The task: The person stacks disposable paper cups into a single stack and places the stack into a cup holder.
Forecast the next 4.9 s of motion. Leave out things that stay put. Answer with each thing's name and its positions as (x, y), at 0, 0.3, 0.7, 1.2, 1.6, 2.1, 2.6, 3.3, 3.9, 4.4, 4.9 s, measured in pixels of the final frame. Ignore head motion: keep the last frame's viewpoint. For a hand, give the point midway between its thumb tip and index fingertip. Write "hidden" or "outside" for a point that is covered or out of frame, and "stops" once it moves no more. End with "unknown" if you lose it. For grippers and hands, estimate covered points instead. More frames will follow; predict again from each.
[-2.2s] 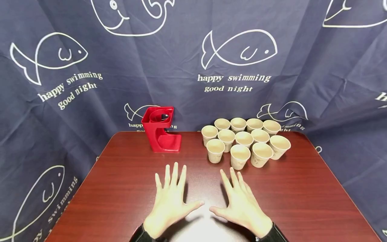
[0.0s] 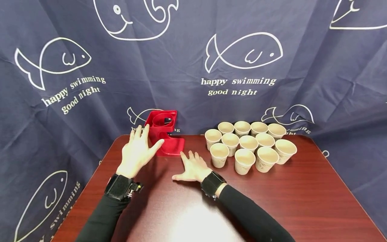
red plastic cup holder: (163, 132) (163, 132) (163, 132) (165, 134) (167, 137) (171, 142) (173, 146) (174, 152) (172, 154) (167, 157) (163, 159)
left hand: (151, 133) (151, 133) (150, 131) (152, 132) (153, 134) (151, 140) (153, 145) (154, 152) (151, 155) (145, 158) (140, 160)
right hand: (175, 166) (173, 162) (172, 160) (173, 162) (179, 168) (186, 171) (190, 173) (193, 178) (191, 182) (187, 184) (183, 186)

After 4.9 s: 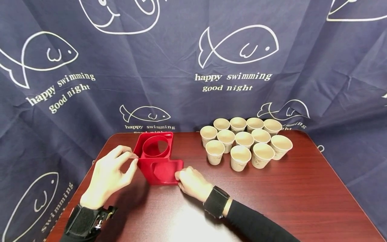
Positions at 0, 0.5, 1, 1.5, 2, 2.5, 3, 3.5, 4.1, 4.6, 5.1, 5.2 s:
left hand: (132, 160) (129, 164) (127, 162) (123, 191) (173, 208) (200, 196) (205, 196) (208, 201) (209, 197) (210, 196) (211, 199) (212, 199)
right hand: (178, 185) (177, 189) (176, 190) (200, 195) (218, 196) (220, 192) (216, 190) (221, 191) (222, 191) (225, 192) stops

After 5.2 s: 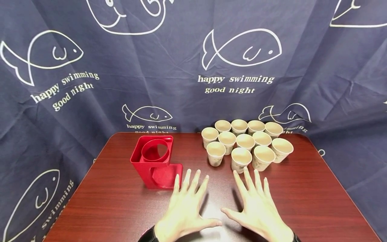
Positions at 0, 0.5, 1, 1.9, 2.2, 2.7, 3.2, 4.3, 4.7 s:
beige paper cup: (216, 153) (216, 153) (216, 153) (217, 153) (217, 153) (217, 159) (217, 168) (218, 182) (218, 184)
left hand: (212, 200) (212, 182) (213, 161) (217, 150) (217, 152) (215, 158) (214, 167) (215, 182) (216, 183)
right hand: (227, 192) (232, 187) (240, 177) (252, 173) (255, 173) (255, 169) (255, 163) (264, 155) (265, 154)

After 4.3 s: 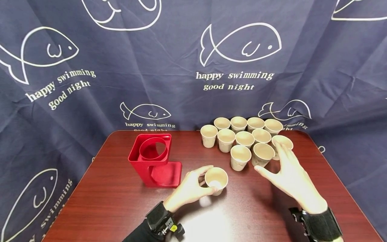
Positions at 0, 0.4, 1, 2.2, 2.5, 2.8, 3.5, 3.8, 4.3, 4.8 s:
beige paper cup: (216, 180) (217, 183) (218, 186) stops

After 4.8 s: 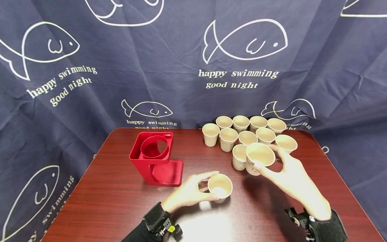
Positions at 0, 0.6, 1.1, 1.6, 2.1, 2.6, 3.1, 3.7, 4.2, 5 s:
beige paper cup: (259, 158) (240, 167) (232, 173) (228, 179) (229, 178) (228, 177) (223, 184) stops
right hand: (260, 157) (241, 166) (232, 174) (226, 180) (229, 179) (228, 179) (221, 185) (220, 189) (223, 187) (252, 155)

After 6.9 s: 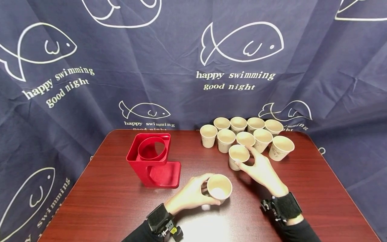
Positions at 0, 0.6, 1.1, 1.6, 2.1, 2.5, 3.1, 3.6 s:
beige paper cup: (239, 157) (239, 157) (238, 158) (235, 165) (225, 175) (223, 180) (219, 184) (220, 185)
right hand: (241, 154) (240, 156) (240, 158) (236, 165) (226, 176) (222, 181) (220, 186) (219, 188)

